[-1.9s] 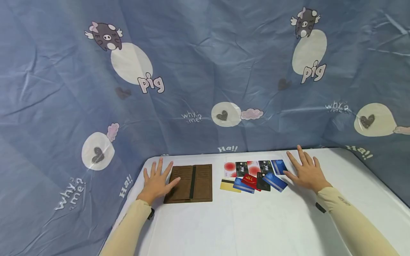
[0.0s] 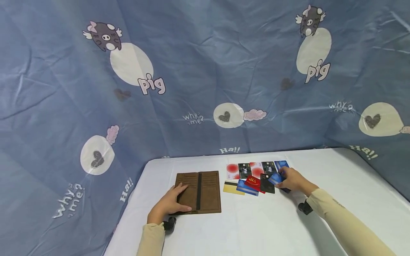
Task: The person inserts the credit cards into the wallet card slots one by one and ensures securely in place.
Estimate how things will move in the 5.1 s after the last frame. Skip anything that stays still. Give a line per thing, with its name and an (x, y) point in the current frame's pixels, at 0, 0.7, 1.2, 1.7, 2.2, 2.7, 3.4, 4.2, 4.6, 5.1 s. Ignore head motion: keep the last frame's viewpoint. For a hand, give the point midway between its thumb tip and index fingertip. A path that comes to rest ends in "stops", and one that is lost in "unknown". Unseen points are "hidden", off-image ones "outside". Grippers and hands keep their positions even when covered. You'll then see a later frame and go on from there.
blue credit card: (277, 181) (268, 174) (241, 171) (223, 171) (207, 171) (196, 175) (191, 179) (192, 181) stops
right hand: (273, 180) (262, 167) (236, 164) (220, 164) (206, 165) (194, 170) (190, 175) (191, 177) (190, 179) (190, 181)

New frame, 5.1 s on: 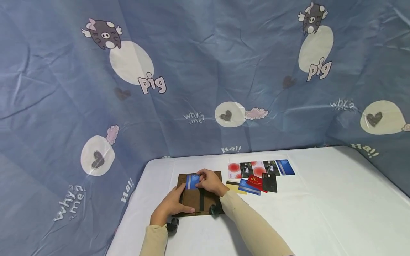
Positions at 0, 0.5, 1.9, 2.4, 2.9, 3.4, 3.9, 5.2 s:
right hand: (192, 181) (192, 182) (191, 186) (191, 187) (191, 189) (191, 189) (191, 190) (190, 194)

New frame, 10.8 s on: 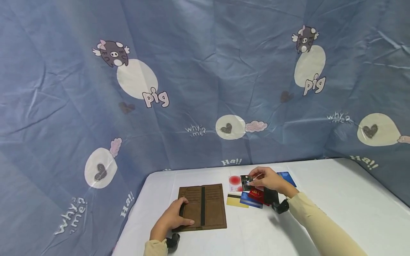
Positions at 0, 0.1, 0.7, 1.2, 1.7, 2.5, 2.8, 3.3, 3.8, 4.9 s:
right hand: (245, 180) (248, 179) (256, 180) (263, 182) (264, 185) (266, 186) (267, 188) (267, 193) stops

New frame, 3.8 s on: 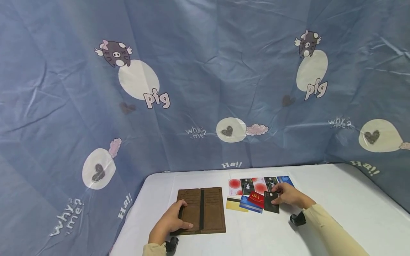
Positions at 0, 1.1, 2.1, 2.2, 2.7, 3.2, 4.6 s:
black credit card: (272, 202) (271, 201) (271, 193) (272, 191) (271, 183) (262, 181) (241, 178)
right hand: (267, 198) (268, 196) (266, 186) (267, 183) (267, 180) (258, 178) (238, 173)

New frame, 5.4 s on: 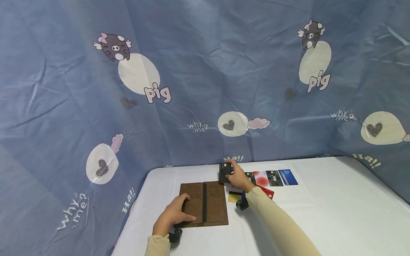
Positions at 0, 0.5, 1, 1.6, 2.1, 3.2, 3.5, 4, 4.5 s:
black credit card: (226, 173) (213, 175) (204, 181) (201, 179) (197, 185) (196, 188) stops
right hand: (222, 169) (209, 172) (202, 176) (197, 175) (193, 180) (193, 186) stops

